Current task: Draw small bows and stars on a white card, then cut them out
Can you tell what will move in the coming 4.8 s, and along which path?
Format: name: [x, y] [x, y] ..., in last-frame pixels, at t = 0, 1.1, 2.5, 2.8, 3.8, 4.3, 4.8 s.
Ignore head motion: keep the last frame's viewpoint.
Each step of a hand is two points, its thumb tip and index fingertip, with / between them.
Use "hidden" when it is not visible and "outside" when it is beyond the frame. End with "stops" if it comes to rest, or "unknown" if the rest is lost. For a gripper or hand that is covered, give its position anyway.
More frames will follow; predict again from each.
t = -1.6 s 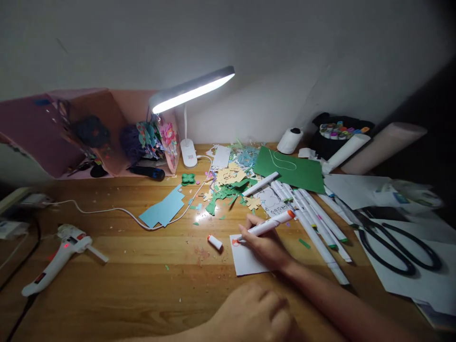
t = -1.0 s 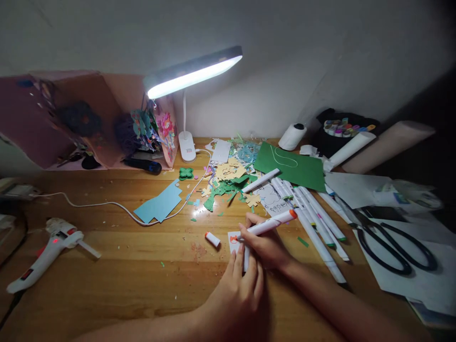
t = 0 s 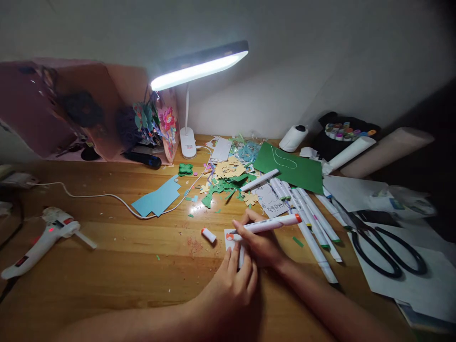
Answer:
white marker with orange ends: [269, 225] [280, 227] [351, 232] [345, 225] stops
green paper sheet: [290, 168] [290, 168] [290, 168] [290, 168] [290, 151] [308, 160] [308, 160]
left hand: [252, 283]/[255, 258] [208, 238]/[207, 238] [209, 232]/[215, 229] [205, 231]/[209, 231] [207, 236]/[206, 250] stops
right hand: [233, 222]/[244, 232] [239, 219]/[244, 222] [350, 218]/[322, 209] [321, 210]/[306, 208] [307, 162]/[300, 157] unknown

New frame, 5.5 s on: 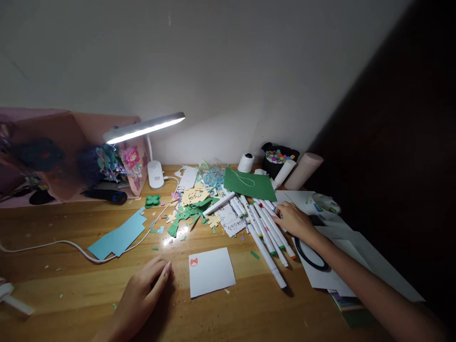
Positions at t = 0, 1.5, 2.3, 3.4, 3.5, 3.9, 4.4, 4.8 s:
right hand: [273, 215]/[276, 218] [269, 189]/[264, 185] [273, 204]/[271, 206] [266, 190]/[266, 188] [264, 192]/[265, 189] [262, 195]/[264, 188] [260, 209]/[262, 208] [252, 212]/[255, 213]

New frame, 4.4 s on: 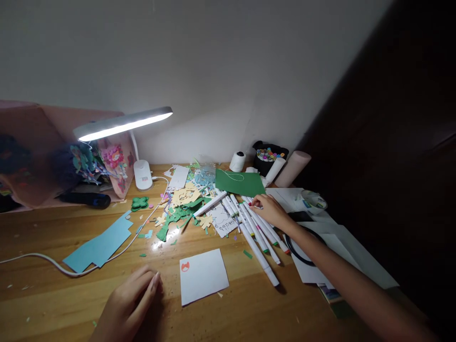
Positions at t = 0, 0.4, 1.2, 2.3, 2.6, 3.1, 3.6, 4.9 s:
white marker with dark ends: [259, 255] [259, 255] [259, 256] [222, 324] [260, 278] [226, 299] [217, 305] [303, 267]
white marker cap: hidden hidden hidden hidden [133, 288] [183, 296] hidden hidden
left hand: [160, 282]/[157, 299] [159, 281]/[156, 299] [159, 282]/[155, 300] [195, 314]/[191, 318] [137, 290]/[136, 298] [189, 301]/[190, 302] [201, 315]/[199, 312] unknown
right hand: [252, 207]/[253, 206] [245, 210]/[247, 211] [249, 234]/[256, 238] [215, 334]/outside [246, 282]/[248, 299] [217, 307]/[209, 311] [214, 317]/[213, 325] [256, 252]/[252, 257]

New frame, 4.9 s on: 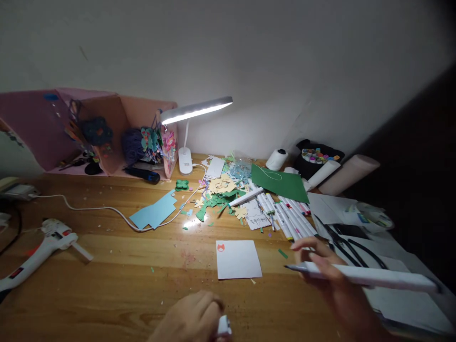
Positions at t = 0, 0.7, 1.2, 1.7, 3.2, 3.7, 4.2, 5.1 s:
white marker with dark ends: [365, 276] [250, 237] [252, 238] [252, 237] [254, 237] [254, 237] [254, 237] [294, 268]
white marker cap: hidden [240, 287] [241, 287] [241, 287] [241, 287] [241, 287] [241, 288] [232, 277]
right hand: [306, 248]/[298, 253] [221, 235]/[231, 245] [223, 236]/[234, 246] [223, 237]/[234, 246] [225, 236]/[235, 246] [224, 237]/[235, 247] [224, 237]/[235, 247] [248, 259]/[259, 273]

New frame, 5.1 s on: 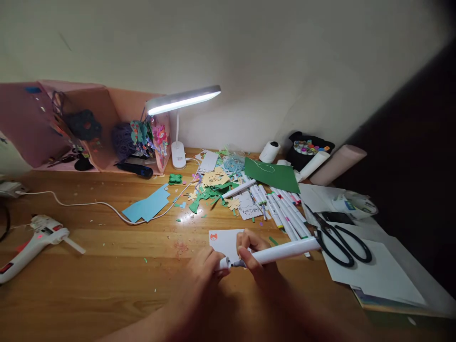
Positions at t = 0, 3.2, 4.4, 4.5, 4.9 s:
white marker with dark ends: [280, 252] [297, 238] stops
pink pen: hidden [248, 248] [238, 228] stops
pink pen cap: hidden [267, 297] [233, 281] stops
left hand: [221, 265]/[225, 271] [270, 275]/[278, 300] [229, 276]/[224, 258] stops
right hand: [237, 246]/[247, 258] [267, 316]/[278, 301] [214, 227]/[224, 237] stops

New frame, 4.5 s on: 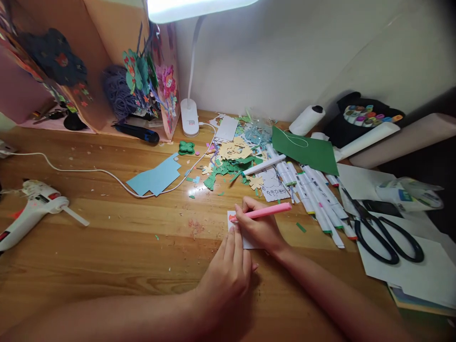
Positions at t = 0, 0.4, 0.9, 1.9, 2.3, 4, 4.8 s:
pink pen: [265, 212] [264, 212] [265, 211] [267, 212] hidden outside [331, 189]
pink pen cap: [255, 267] [255, 267] [255, 266] [253, 265] [253, 264] [258, 312] hidden
left hand: [251, 262]/[244, 241] [250, 263]/[245, 243] [251, 263]/[244, 242] [250, 263]/[243, 240] [250, 263]/[244, 241] [259, 323]/[254, 318] [234, 229]/[235, 211]

